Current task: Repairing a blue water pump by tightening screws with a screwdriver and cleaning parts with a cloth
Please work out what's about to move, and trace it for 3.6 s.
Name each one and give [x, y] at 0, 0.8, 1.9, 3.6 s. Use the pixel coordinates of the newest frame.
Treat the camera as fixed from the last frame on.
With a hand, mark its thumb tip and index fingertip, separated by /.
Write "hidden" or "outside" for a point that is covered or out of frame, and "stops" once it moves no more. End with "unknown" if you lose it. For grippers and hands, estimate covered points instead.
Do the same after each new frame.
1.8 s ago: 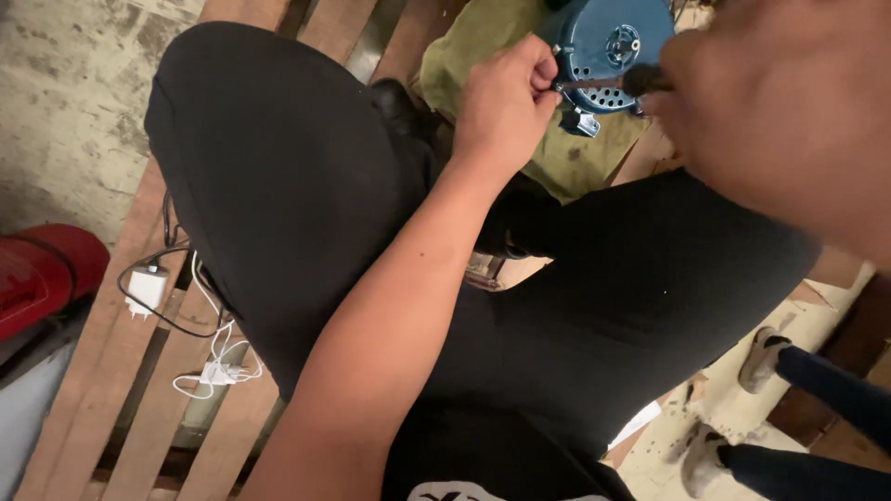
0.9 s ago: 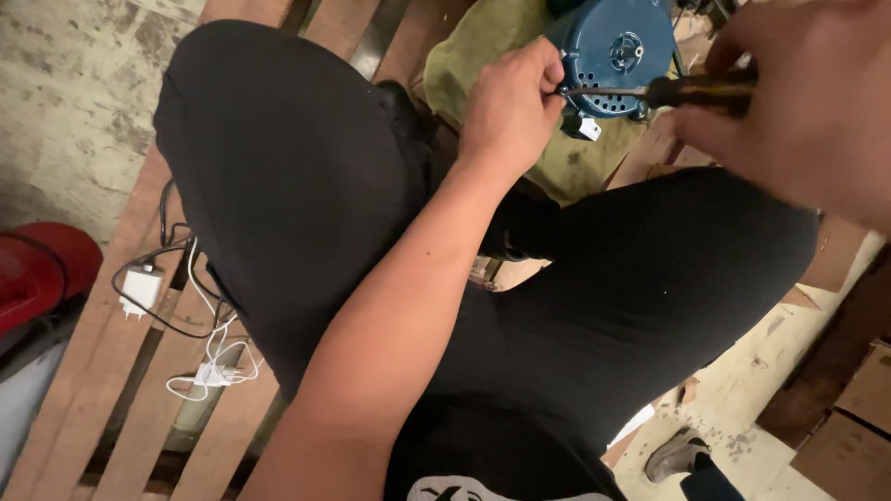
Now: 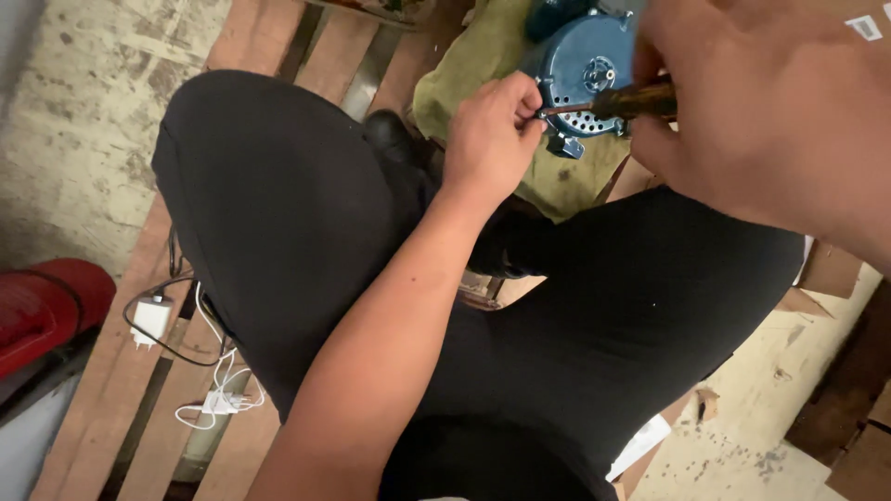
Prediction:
black and yellow screwdriver: [615, 103] [627, 105] [631, 98] [635, 100]
right hand: [652, 125]/[672, 64] [653, 126]/[650, 87] [667, 112]/[713, 47] [671, 110]/[703, 59]

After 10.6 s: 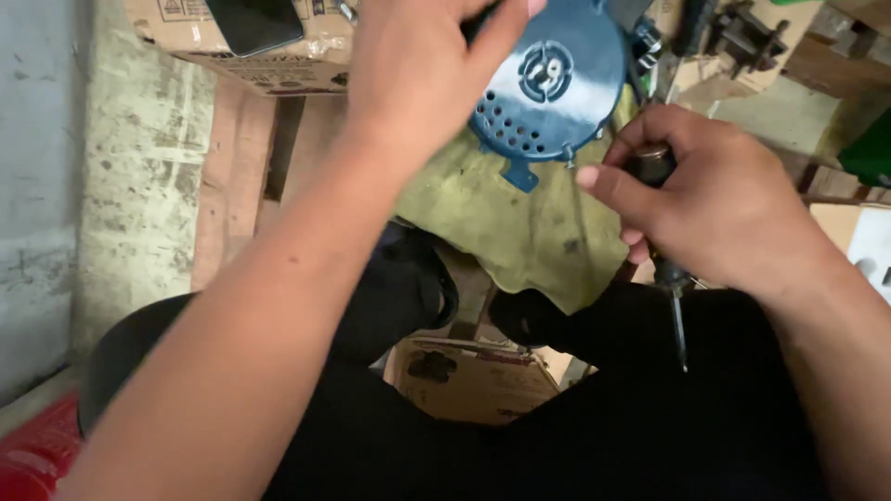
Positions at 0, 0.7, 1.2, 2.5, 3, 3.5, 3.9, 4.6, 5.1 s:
blue water pump: [550, 72] [566, 91] [538, 84] [528, 152] [544, 101] stops
black and yellow screwdriver: [665, 257] [636, 221] [530, 274] stops
off-white rag: hidden outside outside outside outside [561, 40] [435, 142] [425, 155] [485, 116]
left hand: outside [542, 65]/[530, 84] [513, 51]/[496, 60] [516, 136]/[495, 135] [445, 67]/[421, 39] [773, 336]/[889, 61] [567, 285]/[591, 211] [574, 303]/[620, 221] [542, 291]/[612, 215]
right hand: [580, 173]/[608, 180] [658, 123]/[646, 142] [671, 91]/[670, 90] [692, 37]/[652, 58] unknown

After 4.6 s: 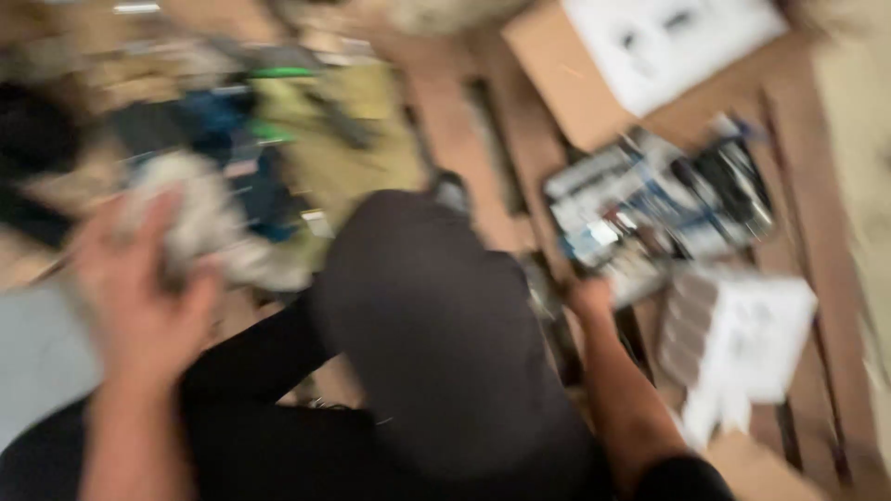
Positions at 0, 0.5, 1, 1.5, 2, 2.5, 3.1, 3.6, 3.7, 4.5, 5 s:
off-white rag: [195, 223] [251, 159] [289, 136] [297, 124] [291, 115] [275, 143] [290, 117] [304, 128] [299, 116] [267, 126] [111, 222]
wooden-handled hammer: hidden [680, 350] [234, 300] [215, 267] [229, 263] [204, 308] [198, 308] [174, 311] [209, 312] [164, 256] [163, 141]
left hand: [212, 265]/[168, 195] [192, 272]/[129, 201] [218, 252]/[114, 191] [217, 255]/[122, 194] [218, 254]/[123, 191] [154, 286]/[84, 231] [159, 264]/[138, 249] [161, 259]/[143, 247] [162, 261]/[140, 246] [75, 257]/[27, 233] outside
right hand: [571, 280]/[576, 287] [637, 353]/[667, 295] [297, 366]/[284, 310] [286, 373]/[274, 312] [305, 352]/[290, 299] [288, 379]/[263, 329] [281, 373]/[254, 324] [274, 382]/[235, 339] [287, 371]/[261, 321] [252, 335]/[232, 276] [173, 211]/[208, 172]

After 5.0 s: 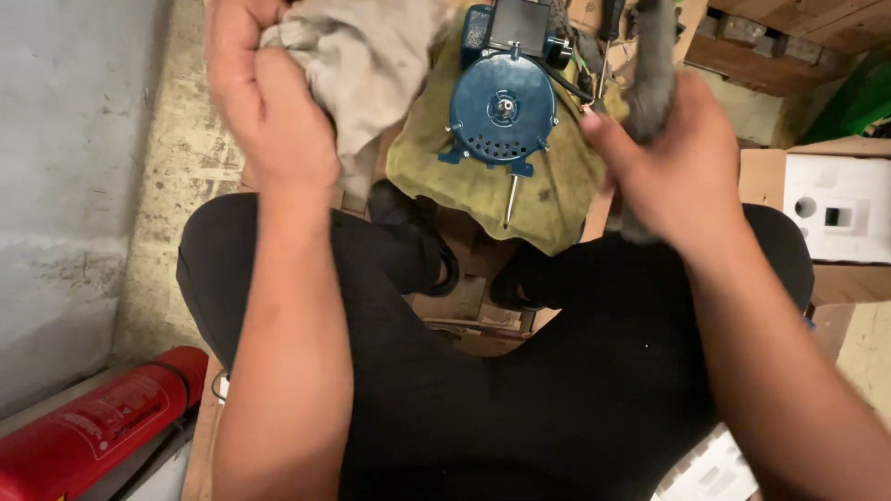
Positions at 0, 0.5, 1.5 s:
blue water pump: [504, 86] [506, 82] [533, 113]
off-white rag: [355, 70] [405, 118] [469, 180]
wooden-handled hammer: [651, 77] outside [665, 8]
left hand: [288, 55]/[301, 30] [506, 157]/[457, 85] [545, 155]/[525, 161]
right hand: [589, 121]/[637, 115] [522, 13]/outside [621, 99]/[634, 70]

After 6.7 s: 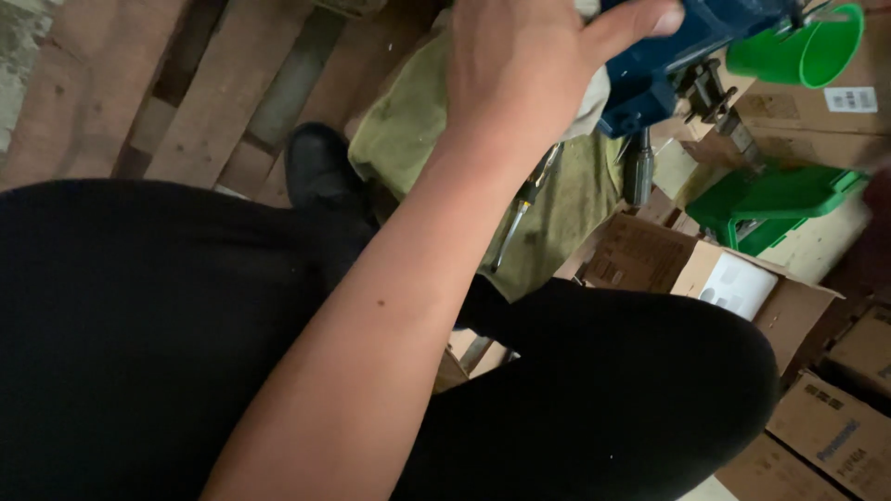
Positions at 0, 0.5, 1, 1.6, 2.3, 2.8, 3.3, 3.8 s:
blue water pump: hidden hidden [646, 52] [616, 38] [620, 47] stops
black and yellow screwdriver: [526, 198] [526, 198] [526, 198] [526, 198] [526, 198] [526, 198] [526, 198] [545, 174]
off-white rag: hidden hidden [559, 87] [483, 116] [495, 111] [501, 129] [492, 222] [465, 187]
wooden-handled hammer: hidden hidden hidden [881, 80] outside outside [710, 42] [710, 42]

